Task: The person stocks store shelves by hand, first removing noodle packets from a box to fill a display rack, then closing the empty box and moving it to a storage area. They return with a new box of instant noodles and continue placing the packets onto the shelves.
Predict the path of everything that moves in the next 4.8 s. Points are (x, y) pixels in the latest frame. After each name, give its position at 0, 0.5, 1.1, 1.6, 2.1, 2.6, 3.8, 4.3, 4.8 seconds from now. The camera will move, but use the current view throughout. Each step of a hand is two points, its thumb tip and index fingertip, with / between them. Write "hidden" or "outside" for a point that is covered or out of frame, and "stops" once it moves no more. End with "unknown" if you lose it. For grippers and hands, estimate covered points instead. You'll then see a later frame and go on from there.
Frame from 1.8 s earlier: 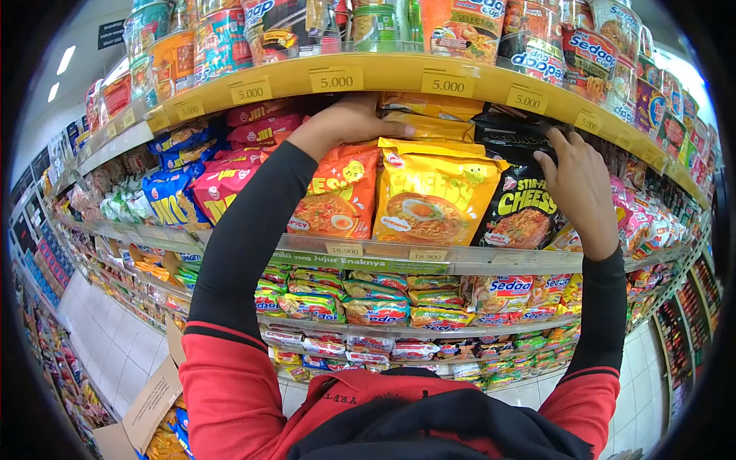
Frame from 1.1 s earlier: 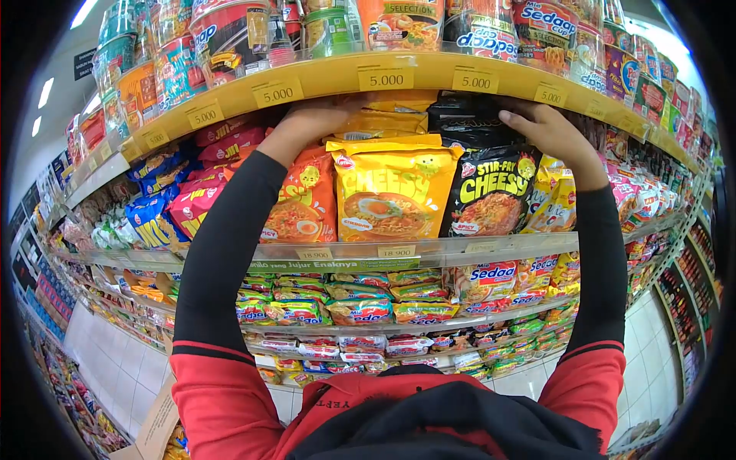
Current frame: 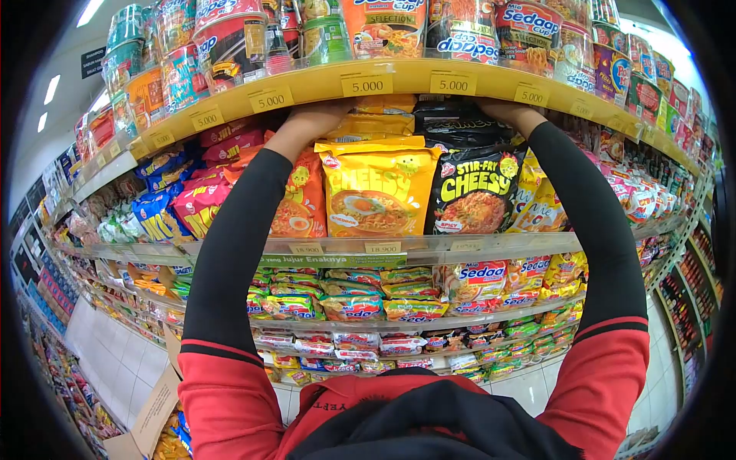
Jin cardboard box: (159, 423) (159, 423) (159, 423) (159, 423) (186, 455) (200, 454) outside outside outside
left hand: (362, 100)/(352, 93) (271, 200)/(245, 159) unknown
right hand: (463, 91)/(464, 81) (575, 165)/(574, 133) (478, 440)/(430, 411) outside outside outside outside outside outside/(243, 456)

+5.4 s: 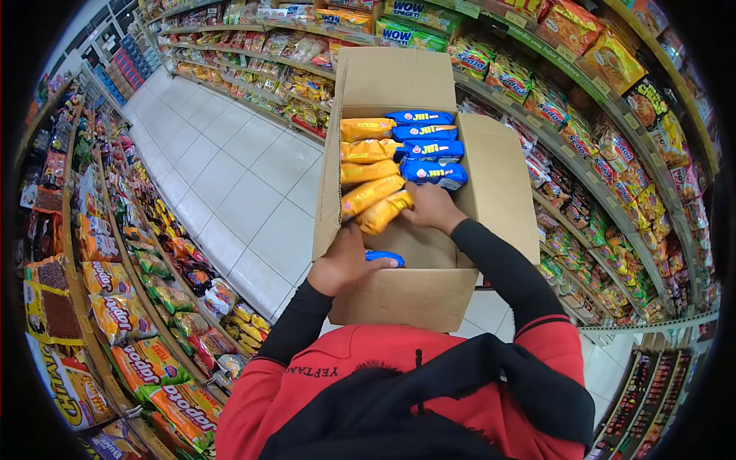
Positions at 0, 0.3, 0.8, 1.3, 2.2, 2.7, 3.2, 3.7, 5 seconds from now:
Jin cardboard box: (408, 193) (408, 193) (408, 193) (408, 193) (408, 193) (443, 207) (492, 230) (570, 318) (644, 400)
shopping cart with red handle: (482, 288) (482, 288) (482, 288) (482, 288) (482, 288) (477, 293) (493, 332) (479, 405) (596, 412)
blue Jin noodle packet: (383, 260) (403, 256) (424, 196) (424, 193) (437, 191) (449, 206) stops
yellow noodle packet: (386, 212) (367, 196) (379, 194) (368, 198) (374, 189) (402, 212) stops
yellow noodle packet: (370, 195) (365, 183) (380, 178) (361, 180) (373, 169) stops
left hand: (392, 261)/(362, 222) (390, 268)/(374, 225) (369, 211)/(358, 193) (359, 219)/(349, 202) (389, 223)/(367, 210) (434, 292)/(419, 272) (455, 326)/(450, 312) (493, 379)/(500, 366) (618, 407)/(627, 396)
right hand: (404, 209)/(413, 196) (371, 197)/(392, 174) (437, 205)/(425, 193) (435, 180)/(430, 163) (432, 214)/(432, 196) (513, 289)/(518, 291) (506, 348)/(520, 356) (474, 423)/(481, 436) (590, 430)/(587, 437)

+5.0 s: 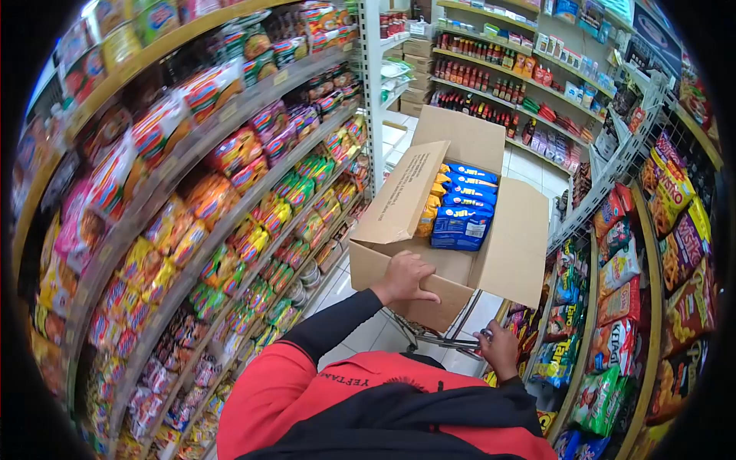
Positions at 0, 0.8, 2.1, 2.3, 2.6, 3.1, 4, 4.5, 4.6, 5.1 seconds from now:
Jin cardboard box: (451, 219) (465, 98) (428, 54) (414, 51) (395, 46) (367, 40) (334, 35) (341, 29) (344, 29) (353, 28)
shopping cart with red handle: (443, 328) (477, 172) (445, 94) (432, 89) (414, 82) (385, 73) (353, 64) (357, 61) (358, 60) (365, 55)
green-printed noodle carton: hidden hidden hidden hidden (407, 92) (375, 80) hidden hidden hidden hidden
left hand: (440, 302)/(426, 276) (472, 133)/(460, 123) (438, 64)/(430, 66) (432, 61)/(425, 64) (409, 53)/(403, 58) (378, 48)/(372, 51) (349, 39)/(345, 38) (344, 39)/(338, 35) (344, 39)/(340, 35) (345, 37)/(344, 34)
right hand: (476, 334)/(489, 332) (496, 156)/(505, 158) (449, 80)/(453, 80) (434, 73)/(437, 74) (413, 66)/(415, 67) (380, 57)/(382, 59) (354, 44)/(358, 43) (361, 38)/(364, 37) (363, 37)/(366, 36) (370, 34)/(373, 34)

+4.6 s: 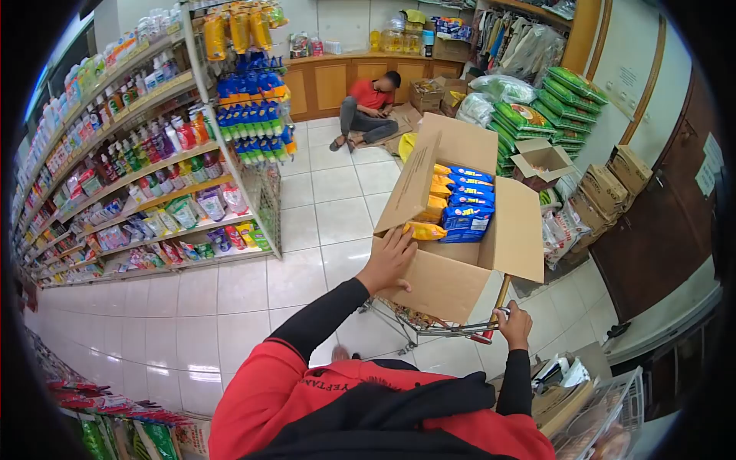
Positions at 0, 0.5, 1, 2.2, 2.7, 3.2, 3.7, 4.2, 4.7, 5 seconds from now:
Jin cardboard box: (454, 224) (511, 202) (527, 206) (544, 234) (547, 181) (544, 204) (544, 219) (531, 234) stops
shopping cart with red handle: (431, 322) (470, 301) (468, 276) (501, 227) stops
green-printed noodle carton: hidden hidden (474, 270) (515, 241) stops
yellow noodle packet: (424, 231) (424, 231) (424, 231) (424, 231) (424, 231) (424, 231) (424, 231) (424, 231) (424, 231) (490, 254)
yellow-red dried noodle packet with white label: hidden hidden hidden (523, 148) (522, 171) (524, 169) (560, 149) (559, 177) (564, 180) (561, 173)
left hand: (411, 290)/(414, 245) (458, 219)/(467, 195) (475, 204)/(483, 202) (516, 157)/(518, 158) (516, 174)/(515, 171) (521, 172)/(521, 175) (552, 145)/(562, 154) (550, 182)/(558, 190) (554, 191)/(561, 197) (549, 184)/(558, 188)
right hand: (495, 311)/(508, 313) (535, 287)/(545, 293) (511, 282)/(518, 289) (530, 212)/(548, 220) (534, 164)/(540, 164) (519, 176)/(525, 182) (515, 182)/(518, 191) (518, 220)/(530, 214) (520, 219)/(530, 213) (510, 227)/(503, 248)

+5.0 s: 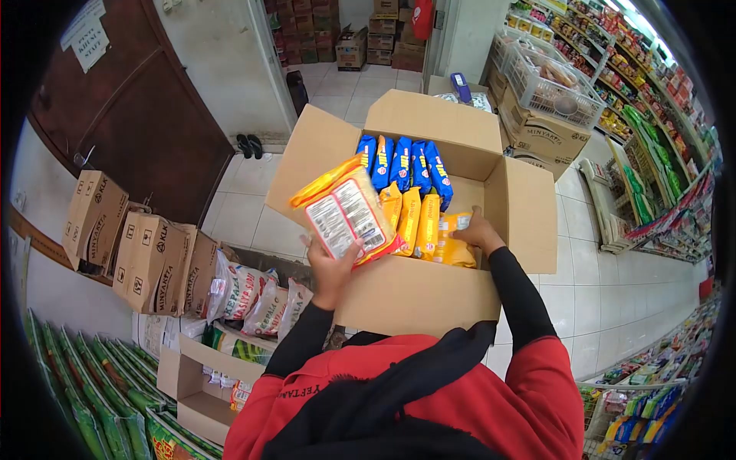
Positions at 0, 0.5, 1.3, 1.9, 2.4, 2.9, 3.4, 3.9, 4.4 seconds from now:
Jin cardboard box: (414, 207) (414, 207) (414, 207) (424, 204) (381, 227) (394, 220) (427, 213) stops
yellow noodle packet: (457, 239) (452, 237) (441, 232) (441, 232) (441, 232) (441, 232) (441, 232) (441, 232) hidden
yellow-red dried noodle packet with white label: (346, 215) (464, 207) (464, 237) hidden hidden hidden (376, 308) hidden hidden
yellow-red dried noodle packet with white label: hidden hidden hidden (232, 406) (254, 390) (240, 394) (299, 316) (472, 213) hidden
yellow-red dried noodle packet with white label: hidden hidden hidden (227, 415) (245, 402) (229, 406) (219, 293) (334, 225) (449, 224)
left hand: (357, 241)/(341, 225) (453, 211)/(451, 194) (391, 240)/(404, 235) (185, 400)/(189, 395) (253, 394)/(251, 403) (238, 405)/(237, 402) (253, 384)/(222, 350) (361, 277)/(345, 261) (449, 282)/(453, 254)
right hand: (450, 234)/(475, 208) (513, 203)/(456, 204) (460, 266)/(459, 232) (473, 232)/(472, 216) (377, 294)/(371, 266) (355, 311)/(345, 286) (272, 375)/(279, 313) (478, 221)/(500, 195) (480, 224)/(496, 180)

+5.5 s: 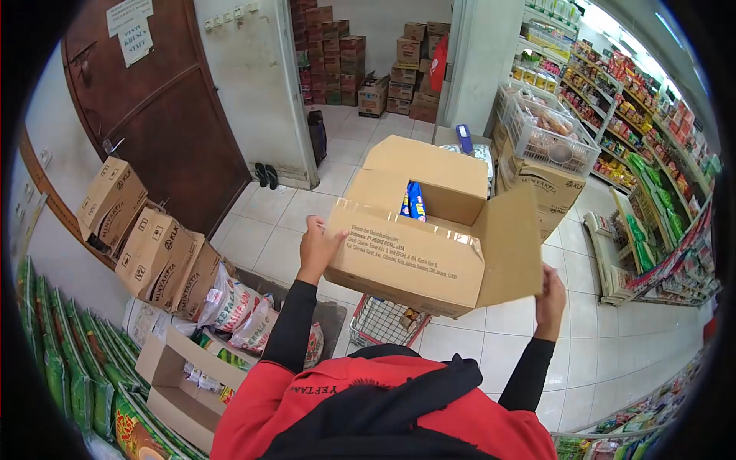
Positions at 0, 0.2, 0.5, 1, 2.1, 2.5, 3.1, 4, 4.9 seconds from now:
Jin cardboard box: (425, 236) (415, 225) (417, 224) (413, 241) (403, 229) (411, 243) (412, 234) (409, 236) (379, 185)
shopping cart with red handle: (388, 322) (388, 322) (388, 322) (388, 322) (388, 322) (388, 322) (360, 320) (414, 320) (395, 276)
green-printed noodle carton: hidden hidden hidden hidden hidden hidden hidden (418, 310) (364, 256)
left hand: (345, 233)/(330, 230) (347, 240)/(337, 227) (377, 235)/(364, 208) (409, 201)/(399, 182) (373, 180)/(379, 171) (405, 215)/(403, 200) (451, 280)/(440, 250) (392, 253)/(389, 246) (354, 195)/(353, 175)
right hand: (551, 271)/(535, 266) (461, 268)/(463, 246) (473, 202)/(481, 189) (465, 230)/(458, 198) (388, 212)/(381, 208) (457, 188)/(453, 183) (464, 212)/(468, 211) (497, 291)/(505, 287) (412, 268)/(424, 270)

